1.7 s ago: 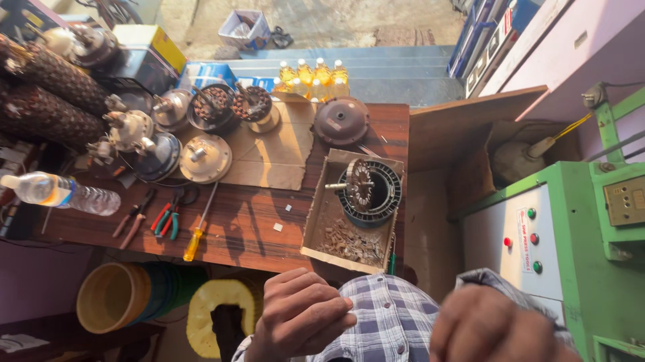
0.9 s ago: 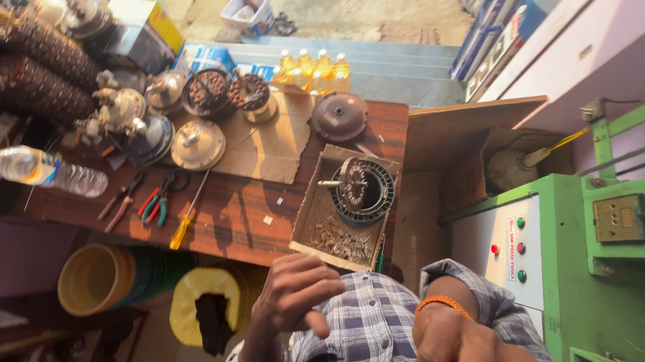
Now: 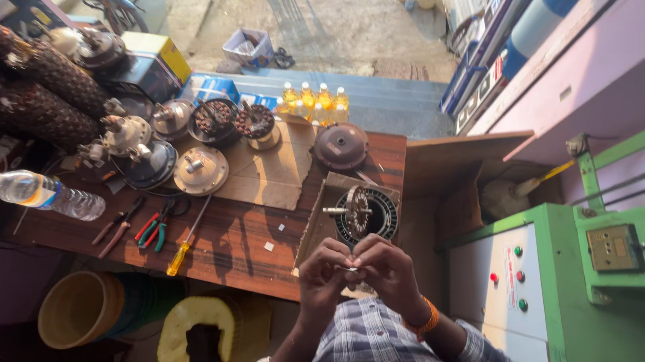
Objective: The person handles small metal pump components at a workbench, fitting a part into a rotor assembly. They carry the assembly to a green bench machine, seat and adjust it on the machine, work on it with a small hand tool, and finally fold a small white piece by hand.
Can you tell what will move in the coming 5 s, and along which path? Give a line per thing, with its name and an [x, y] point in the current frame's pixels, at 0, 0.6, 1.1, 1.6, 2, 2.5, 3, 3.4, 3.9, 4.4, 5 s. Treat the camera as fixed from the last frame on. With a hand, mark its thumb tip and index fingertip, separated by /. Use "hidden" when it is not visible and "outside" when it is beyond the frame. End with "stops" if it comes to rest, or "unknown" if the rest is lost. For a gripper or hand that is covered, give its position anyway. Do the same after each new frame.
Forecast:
small white paper piece: [353, 268] [376, 243] [420, 212] [455, 194] [473, 185] [463, 189] [464, 191] [460, 192] [457, 191] [458, 190] [444, 184]
steel scissors: [367, 178] [367, 178] [401, 171] [435, 168] [539, 180] [470, 229] [476, 229] [477, 226] [479, 215] [483, 209] [535, 146]
left hand: [355, 270]/[349, 265] [379, 249]/[373, 237] [418, 214]/[417, 206] [456, 196]/[447, 194] [471, 184]/[463, 181] [455, 188]/[453, 186] [460, 190]/[457, 188] [454, 190]/[453, 188] [451, 189]/[449, 187] [452, 189]/[450, 186] [447, 186]/[438, 179]
right hand: [357, 272]/[358, 266] [378, 245]/[378, 240] [446, 161]/[447, 160] [476, 163]/[473, 153] [530, 177]/[520, 176] [525, 232]/[483, 236] [519, 239]/[490, 240] [513, 240]/[496, 242] [512, 236]/[498, 239] [510, 237]/[503, 239] [522, 175]/[512, 179]

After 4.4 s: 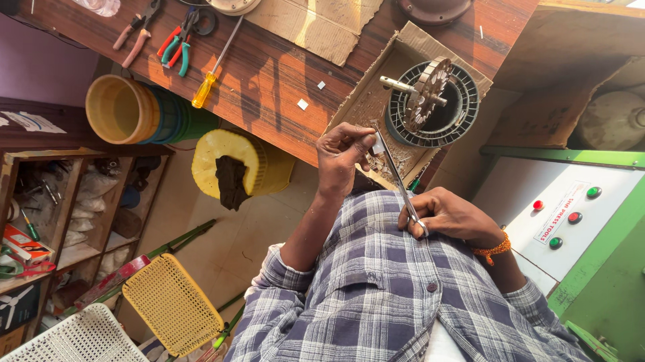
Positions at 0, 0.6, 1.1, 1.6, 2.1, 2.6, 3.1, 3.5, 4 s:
small white paper piece: [377, 144] [369, 125] [366, 155] [391, 161] [348, 149] [353, 144] [346, 172] [347, 188] [377, 155]
steel scissors: [399, 183] [554, 104] [471, 49] [430, 61] stops
left hand: [369, 138]/[369, 133] [370, 130]/[364, 114] [362, 156]/[361, 154] [384, 163]/[382, 161] [347, 152]/[346, 153] [350, 146]/[348, 147] [342, 184]/[341, 179] [349, 191]/[338, 190] [357, 163]/[360, 163]
right hand: [408, 235]/[403, 230] [509, 142]/[496, 139] [467, 65]/[472, 59] [402, 163]/[403, 154] [356, 154]/[357, 145] [357, 147]/[358, 139] [353, 174]/[354, 173] [349, 195]/[354, 186] [381, 160]/[381, 159]

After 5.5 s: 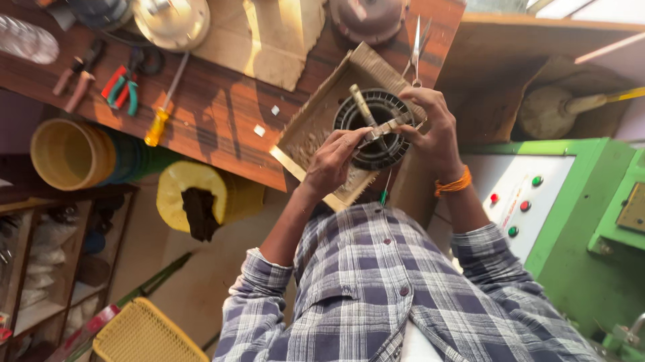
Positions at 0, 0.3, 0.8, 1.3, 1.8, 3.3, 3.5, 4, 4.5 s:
steel scissors: [415, 55] [415, 55] [415, 55] [415, 55] [415, 55] [415, 55] [417, 40] [416, 110] [192, 158]
slotted metal rotor disc with shaft: [383, 129] [379, 152] [378, 157] [378, 154] [376, 140] [241, 187] [257, 231] [248, 204] [164, 216]
dark plastic spool with ribbed flange: [374, 129] [355, 125] stops
green-handled screwdriver: [384, 196] [384, 196] [384, 196] [384, 196] [384, 196] hidden hidden [446, 146] [258, 161]
left hand: [358, 147]/[366, 125] [373, 183]/[375, 163] [378, 183]/[372, 172] [371, 179]/[371, 166] [369, 150]/[370, 131] [207, 200]/[206, 182] [224, 248]/[220, 231] [213, 214]/[218, 197] [135, 224]/[140, 208]
right hand: [390, 124]/[400, 100] [396, 166]/[397, 155] [393, 177]/[396, 165] [395, 171]/[399, 159] [402, 137]/[405, 123] [430, 81]/[447, 67] [401, 47]/[437, 11] [431, 105]/[449, 79] [241, 123]/[247, 111]

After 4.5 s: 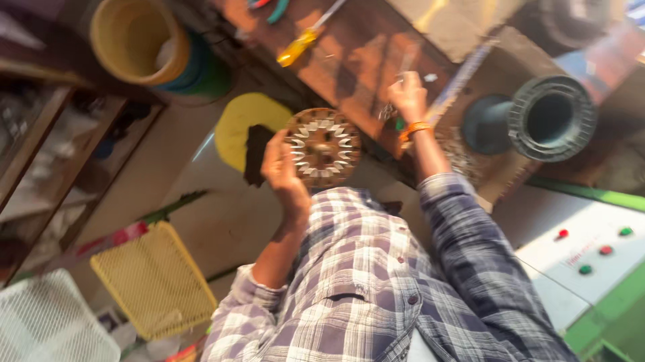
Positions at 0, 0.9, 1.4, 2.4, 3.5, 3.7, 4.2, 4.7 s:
slotted metal rotor disc with shaft: [322, 148] [537, 332] outside outside stops
green-handled screwdriver: [399, 123] hidden hidden hidden [347, 80] stops
flanged metal pipe stand: hidden outside outside outside outside outside [451, 319] [363, 216]
left hand: [286, 146]/[289, 129] [524, 280]/[522, 297] outside [610, 345]/[608, 351] outside outside/[454, 351] [419, 324]/[450, 309] [364, 230]/[379, 209]
right hand: [387, 77]/[398, 66] outside outside outside outside outside [435, 304]/[451, 303] [369, 227]/[380, 212]

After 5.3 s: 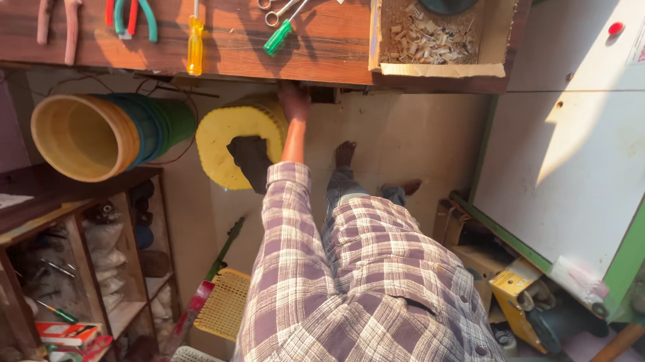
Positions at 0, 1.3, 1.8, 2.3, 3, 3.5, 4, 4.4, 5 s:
left hand: [306, 75]/[288, 55] [344, 123]/[338, 110] [445, 157]/[443, 147] [498, 185]/[498, 176] [493, 180]/[490, 171] [489, 187]/[486, 179] [477, 184]/[462, 178] [506, 179]/[483, 178] [493, 188]/[468, 189]
right hand: [438, 262]/[437, 256] [436, 257]/[434, 254] [428, 297]/[421, 292] [526, 346]/[523, 341] outside outside outside outside outside

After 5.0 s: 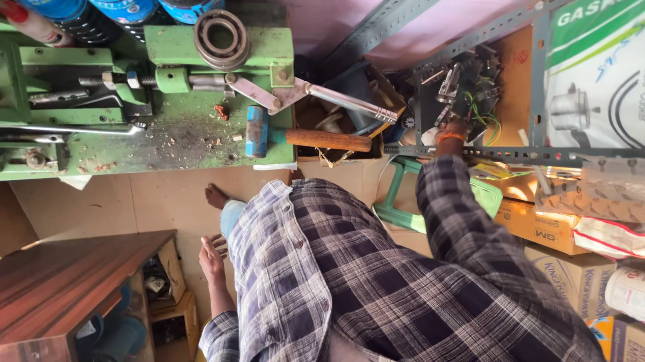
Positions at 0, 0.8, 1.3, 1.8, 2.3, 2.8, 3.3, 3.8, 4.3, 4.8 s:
round metal fixture with prongs: [459, 85] [443, 103] [190, 144] [157, 142] [157, 142] [157, 142] [157, 142] [157, 142] [157, 142] hidden
blue-headed hammer with wooden handle: [297, 137] [297, 137] [297, 137] [297, 137] [297, 137] [297, 137] [297, 137] [297, 137] [296, 148] [217, 164]
dark hex key: [99, 99] [99, 99] [99, 99] [99, 99] [99, 99] [99, 99] [99, 99] [93, 145] [86, 194] [147, 244]
left hand: [201, 231]/[219, 230] [187, 207]/[203, 209] [135, 230]/[162, 226] [113, 232]/[143, 233] [150, 202]/[155, 202] [133, 215]/[136, 212] [119, 107]/[119, 99] [112, 82]/[113, 76] [57, 172]/[69, 168] [124, 252]/[135, 238]
right hand: [450, 105]/[446, 112] [455, 112]/[442, 120] [224, 141]/[242, 142] [269, 170]/[268, 169] [281, 188]/[278, 185] [260, 178]/[257, 177] [250, 179]/[247, 178] [317, 166]/[315, 162] [298, 155]/[311, 149] [251, 183]/[254, 163]

